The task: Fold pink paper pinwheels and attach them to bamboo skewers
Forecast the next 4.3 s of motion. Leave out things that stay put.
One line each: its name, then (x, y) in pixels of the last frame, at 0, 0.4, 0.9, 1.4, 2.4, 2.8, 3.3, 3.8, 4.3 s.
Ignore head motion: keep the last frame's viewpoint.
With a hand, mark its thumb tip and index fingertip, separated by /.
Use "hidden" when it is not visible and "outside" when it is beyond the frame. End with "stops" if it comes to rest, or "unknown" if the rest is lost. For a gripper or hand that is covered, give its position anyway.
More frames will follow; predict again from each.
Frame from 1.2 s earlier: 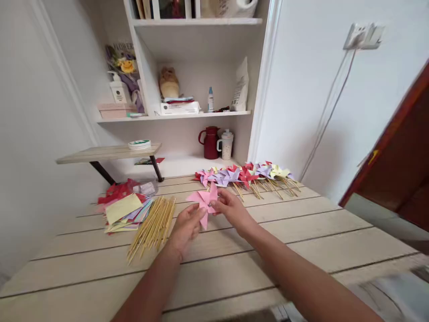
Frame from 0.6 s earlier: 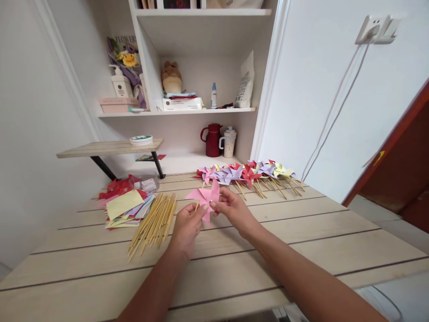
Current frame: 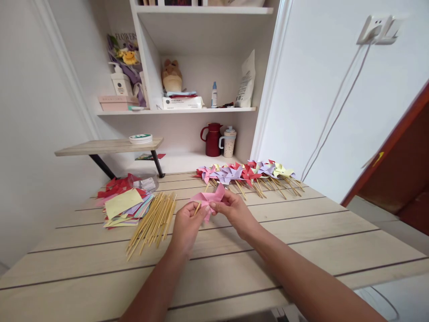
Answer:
pink paper pinwheel: (209, 200) (223, 203) (236, 242) (235, 237) (229, 236) (228, 238) (229, 249) (228, 246) (230, 244)
bamboo skewer: (197, 209) (194, 191) (224, 221) (212, 221) (224, 222) (223, 222) (229, 229) stops
left hand: (213, 206)/(210, 210) (190, 196)/(195, 192) (224, 231)/(230, 224) (208, 239)/(213, 237) (210, 239)/(218, 251) (208, 239)/(218, 246) (211, 248)/(226, 248) (213, 248)/(226, 249) (212, 246)/(225, 242)
right hand: (209, 203)/(211, 203) (228, 197)/(226, 198) (237, 233)/(228, 236) (237, 226)/(228, 228) (233, 232)/(231, 228) (235, 233)/(233, 232) (235, 241)/(230, 242) (238, 238)/(236, 240) (238, 237)/(236, 239)

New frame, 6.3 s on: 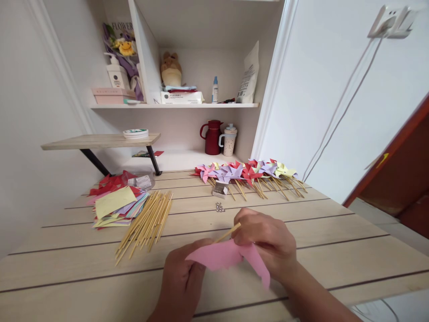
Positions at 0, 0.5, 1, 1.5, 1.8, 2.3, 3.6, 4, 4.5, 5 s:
pink paper pinwheel: (230, 255) (232, 257) (232, 256) (231, 258) (232, 259) (230, 248) (235, 275) (259, 259) (257, 283) (263, 292)
bamboo skewer: (227, 233) (228, 236) (233, 238) (228, 236) (231, 237) (210, 225) (213, 214) (228, 219) (240, 236) (245, 242)
left hand: (207, 256)/(222, 253) (209, 260)/(219, 252) (209, 257)/(231, 264) (208, 257)/(224, 258) (207, 259)/(223, 253) (207, 241)/(214, 240) (206, 234)/(208, 273) (214, 244)/(218, 282) (219, 266)/(218, 287) (220, 277)/(226, 277)
right hand: (238, 244)/(238, 251) (239, 249)/(237, 250) (240, 247)/(237, 249) (240, 249)/(237, 252) (239, 249)/(236, 251) (238, 238)/(238, 242) (241, 256)/(233, 265) (268, 245)/(268, 249) (266, 262)/(257, 272) (275, 276)/(273, 285)

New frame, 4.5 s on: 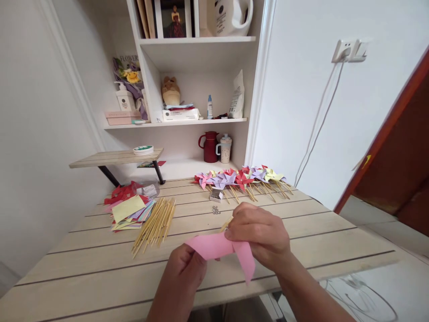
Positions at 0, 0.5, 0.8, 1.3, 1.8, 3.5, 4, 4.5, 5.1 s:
pink paper pinwheel: (226, 247) (229, 251) (232, 252) (230, 257) (231, 255) (242, 270) (242, 275) (232, 258) (237, 258)
bamboo skewer: (224, 227) (227, 231) (230, 233) (226, 236) (226, 236) (234, 251) (229, 267) (218, 277) (226, 260)
left hand: (208, 244)/(210, 262) (210, 251)/(216, 256) (212, 252)/(217, 259) (207, 257)/(209, 277) (208, 259)/(212, 274) (208, 276)/(211, 279) (206, 289)/(212, 271) (211, 288)/(213, 280) (212, 281)/(213, 271)
right hand: (233, 237)/(225, 241) (236, 243)/(233, 246) (236, 245)/(234, 245) (234, 250)/(233, 251) (235, 247)/(233, 249) (241, 263)/(238, 259) (241, 258)/(237, 253) (225, 257)/(227, 251) (229, 252)/(231, 227)

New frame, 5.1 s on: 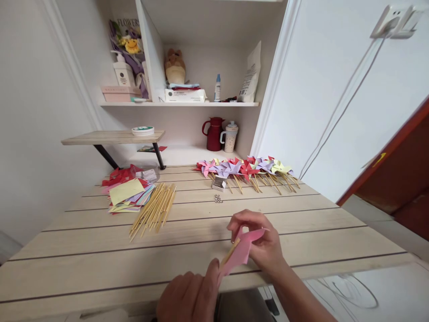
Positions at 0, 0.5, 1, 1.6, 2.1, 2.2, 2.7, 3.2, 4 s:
pink paper pinwheel: (241, 250) (256, 304) (256, 304) hidden hidden hidden (289, 254) (216, 179) (220, 184)
bamboo skewer: (230, 252) (231, 259) (227, 251) (227, 255) (230, 256) (229, 257) (218, 223) (194, 159) (213, 187)
left hand: (214, 273)/(215, 263) (217, 273)/(219, 262) (215, 265)/(217, 260) (216, 268)/(219, 263) (216, 269)/(220, 265) (216, 269)/(220, 266) (211, 234)/(214, 241) (194, 167)/(199, 167) (213, 192)/(211, 180)
right hand: (233, 244)/(237, 218) (262, 225)/(238, 212) (323, 247)/(302, 288) unknown

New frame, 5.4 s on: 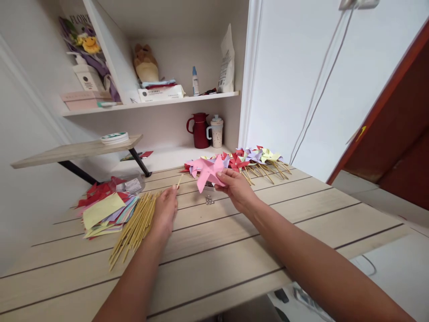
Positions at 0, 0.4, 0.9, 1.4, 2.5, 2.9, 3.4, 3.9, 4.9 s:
pink paper pinwheel: (210, 172) (213, 171) (215, 167) (205, 179) (177, 202) (175, 206) (176, 206) (173, 207) (187, 200)
bamboo skewer: (179, 182) (185, 198) (190, 198) (190, 198) (190, 198) (190, 198) (190, 198) (190, 198) hidden
left hand: (177, 185)/(181, 189) (181, 203)/(181, 205) (171, 188)/(177, 180) (173, 183)/(186, 181) (176, 195)/(172, 193) (174, 200)/(171, 199) (177, 199)/(173, 198) (174, 199)/(171, 200) (168, 190)/(185, 192)
right hand: (216, 173)/(219, 177) (219, 171)/(223, 176) (222, 169)/(224, 172) (212, 178)/(217, 183) outside (253, 287)/(267, 313) (252, 270)/(271, 303) (221, 180)/(207, 193) (189, 198)/(190, 195)

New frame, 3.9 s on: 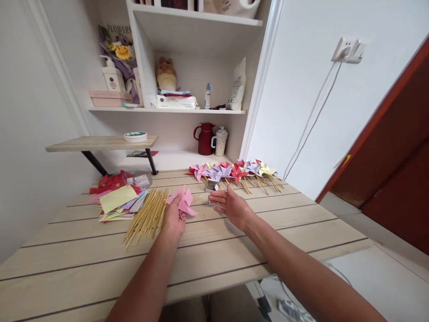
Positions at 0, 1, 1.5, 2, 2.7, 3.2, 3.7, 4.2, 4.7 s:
pink paper pinwheel: (182, 202) (198, 196) (206, 195) (205, 195) (206, 195) (206, 197) (193, 189) (197, 189) (199, 189)
left hand: (183, 196)/(181, 196) (184, 186)/(196, 190) (200, 192)/(201, 195) (206, 196)/(209, 198) (207, 197)/(206, 197) (205, 195)/(204, 196) (193, 189)/(192, 190) (198, 191)/(198, 192) (199, 192)/(199, 193)
right hand: (227, 184)/(213, 194) (201, 194)/(200, 193) (210, 186)/(213, 190) (210, 187)/(212, 189) (209, 187)/(213, 191) (208, 189)/(209, 187) (200, 202)/(200, 191) (201, 197)/(203, 200) (203, 194)/(208, 199)

